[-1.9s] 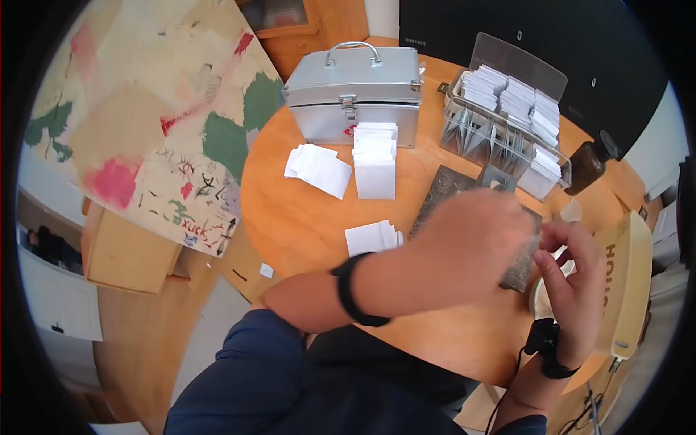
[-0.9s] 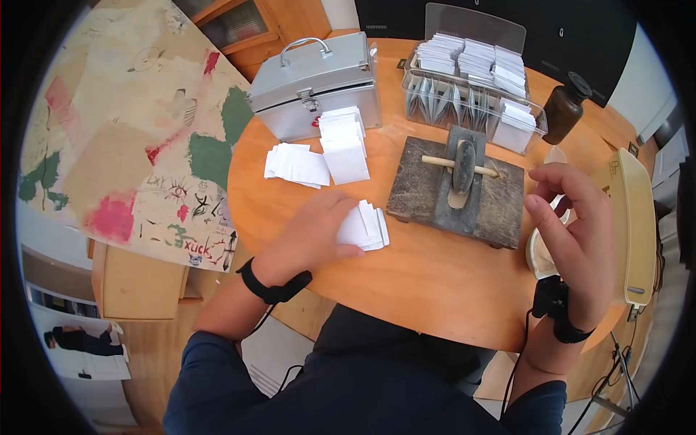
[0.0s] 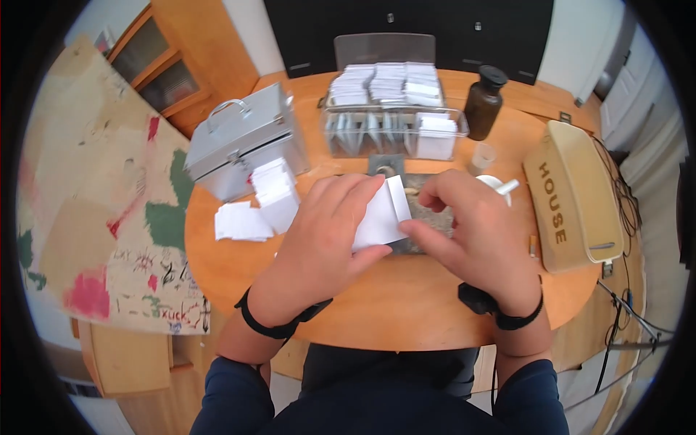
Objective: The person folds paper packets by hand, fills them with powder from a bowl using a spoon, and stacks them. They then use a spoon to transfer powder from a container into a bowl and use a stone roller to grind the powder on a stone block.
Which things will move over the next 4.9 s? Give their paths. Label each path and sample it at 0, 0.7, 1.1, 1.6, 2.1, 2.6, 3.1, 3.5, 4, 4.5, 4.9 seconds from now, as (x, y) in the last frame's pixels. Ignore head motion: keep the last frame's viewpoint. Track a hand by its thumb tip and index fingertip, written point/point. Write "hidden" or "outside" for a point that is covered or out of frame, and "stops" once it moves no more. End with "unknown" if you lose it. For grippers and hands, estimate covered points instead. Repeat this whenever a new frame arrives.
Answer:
white paper packet: (381, 215) (432, 173) (428, 175) (432, 180) (437, 186) (437, 191) (433, 180) (480, 207) (494, 200) (506, 194) (493, 156)
left hand: (379, 245)/(380, 180) (415, 204)/(421, 139) (412, 205)/(418, 146) (417, 205)/(428, 149) (422, 213)/(443, 152) (425, 213)/(442, 161) (417, 204)/(424, 144) (451, 224)/(478, 182) (510, 235)/(519, 230) (498, 216)/(502, 171) (465, 135)/(488, 155)
right hand: (417, 223)/(434, 207) (456, 180)/(463, 147) (446, 179)/(453, 143) (451, 182)/(459, 145) (442, 189)/(447, 147) (442, 194)/(451, 146) (476, 173)/(494, 136) (612, 156)/(611, 126) (659, 186)/(652, 155) (627, 159)/(622, 146) (529, 158)/(529, 140)

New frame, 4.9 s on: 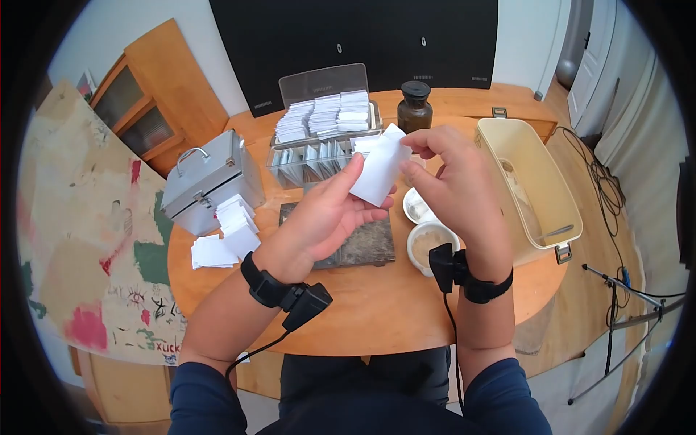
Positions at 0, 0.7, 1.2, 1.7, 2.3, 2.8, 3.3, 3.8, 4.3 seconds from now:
white paper packet: (380, 166) (367, 215) (196, 238) (221, 253) stops
white paper packet: hidden hidden (254, 283) (254, 283) (247, 269) (341, 201) (352, 191) (346, 198) (350, 201)
left hand: (352, 154)/(387, 166) (346, 198)/(347, 181) (176, 236)/(178, 231) (219, 267)/(210, 248) (248, 292)/(238, 258) (332, 234)/(329, 185) (337, 224)/(334, 172) (341, 224)/(334, 172) (342, 223)/(339, 177)
right hand: (411, 160)/(413, 143) (368, 199)/(368, 191) (355, 208)/(362, 193) (350, 211)/(356, 197) (342, 221)/(350, 205) (346, 206)/(365, 186) (365, 179)/(370, 155) (356, 189)/(360, 165) (354, 199)/(355, 168)

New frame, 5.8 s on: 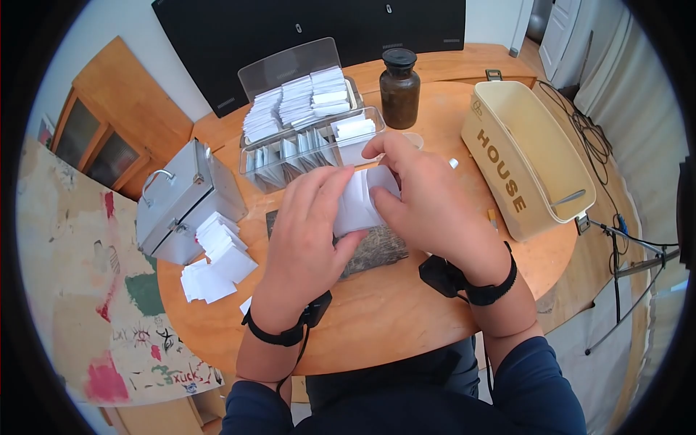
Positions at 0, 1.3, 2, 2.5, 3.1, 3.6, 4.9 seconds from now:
white paper packet: (361, 200) hidden (389, 175) (366, 180) (367, 182) (355, 200) (201, 282)
left hand: (355, 232)/(352, 171) (438, 226)/(455, 210) (387, 202)/(376, 163) (321, 179)/(373, 165) (329, 184)/(343, 155) (333, 195)/(332, 176) (203, 290)/(195, 282)
right hand: (383, 186)/(375, 156) (588, 136)/(583, 109) (496, 132)/(499, 129) (393, 173)/(393, 147) (386, 171)/(384, 146) (376, 185)/(374, 172) (349, 254)/(349, 228)

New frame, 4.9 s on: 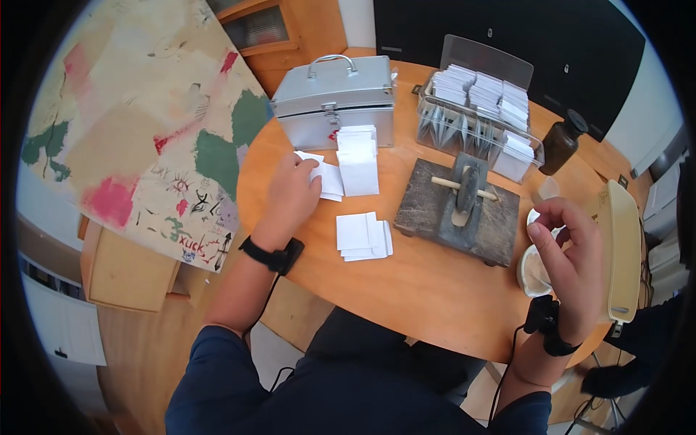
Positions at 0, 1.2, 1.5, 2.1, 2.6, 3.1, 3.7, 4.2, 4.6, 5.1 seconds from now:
white paper packet: (355, 231) (513, 191) (516, 185) (519, 191) (516, 188) (538, 243) (551, 208) (562, 171) (534, 195) (457, 225)
left hand: (317, 180)/(315, 168) (520, 211)/(550, 160) (515, 205)/(540, 149) (513, 206)/(536, 157) (519, 198)/(545, 159) (534, 243)/(561, 230) (542, 266)/(549, 263) (549, 176)/(548, 168) (515, 178)/(534, 193) (428, 221)/(435, 214)
right hand: (534, 228)/(542, 210) (534, 203)/(553, 195) (548, 188)/(557, 179) (536, 190)/(553, 170) (556, 193)/(580, 171) (666, 228)/(671, 216) unknown

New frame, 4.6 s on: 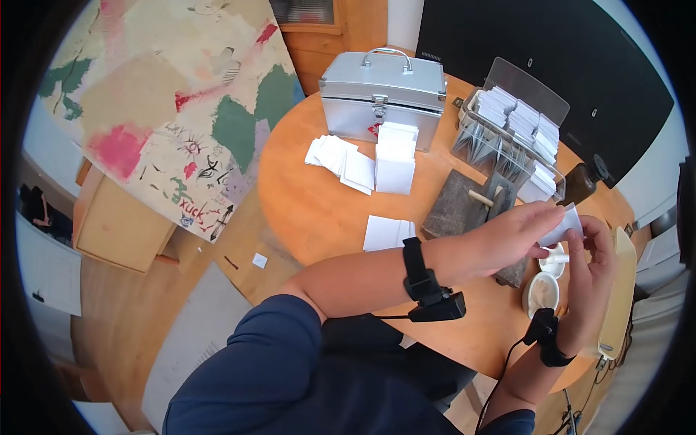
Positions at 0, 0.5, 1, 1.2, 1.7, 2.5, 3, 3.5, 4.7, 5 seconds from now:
white paper packet: (561, 226) (493, 240) (355, 161) (360, 165) stops
white paper packet: (386, 233) (386, 233) (386, 233) (386, 233) (398, 239) (542, 248) (555, 210) (553, 211) hidden hidden
left hand: (556, 208)/(565, 224) (477, 232)/(485, 227) (343, 157)/(346, 154) (355, 161)/(353, 153) (383, 258)/(403, 224) (524, 268)/(562, 225) (540, 230)/(573, 189) (536, 227)/(570, 188) (553, 286)/(570, 281) (562, 297)/(568, 296)
right hand: (572, 230)/(575, 221) (498, 241)/(504, 225) (521, 270)/(529, 262) (540, 271)/(544, 268) (536, 278)/(544, 263) (569, 261)/(575, 256) (566, 214)/(581, 209) (562, 217)/(574, 202) (668, 290)/(671, 277) (670, 300)/(674, 285)

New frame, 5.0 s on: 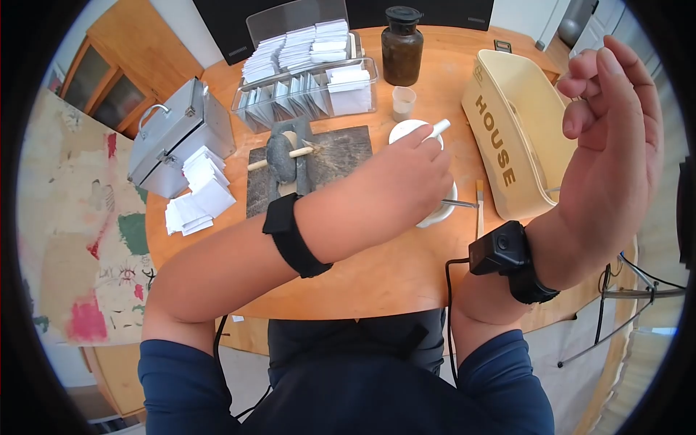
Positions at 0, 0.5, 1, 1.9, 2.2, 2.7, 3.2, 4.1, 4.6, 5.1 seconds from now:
white paper packet: hidden (418, 159) (319, 107) (325, 161) (226, 190) (183, 208) stops
white paper packet: (213, 251) (213, 251) (213, 251) (213, 251) (213, 251) (213, 251) (227, 248) (280, 124) (283, 113) (285, 113)
left hand: (422, 187)/(432, 180) (394, 176)/(419, 144) (281, 100)/(327, 83) (275, 153)/(271, 138) (192, 198)/(196, 185) (174, 213)/(168, 203) (240, 271)/(232, 231) (307, 175)/(293, 102) (297, 157)/(284, 88) (299, 149)/(291, 91)
right hand: (613, 69)/(599, 43) (581, 49)/(571, 28) (352, 94)/(355, 60) (318, 139)/(313, 126) (296, 161)/(294, 136) (294, 164)/(296, 141) (295, 161)/(299, 138) (322, 118)/(329, 79) (316, 114)/(329, 76) (319, 121)/(325, 107)

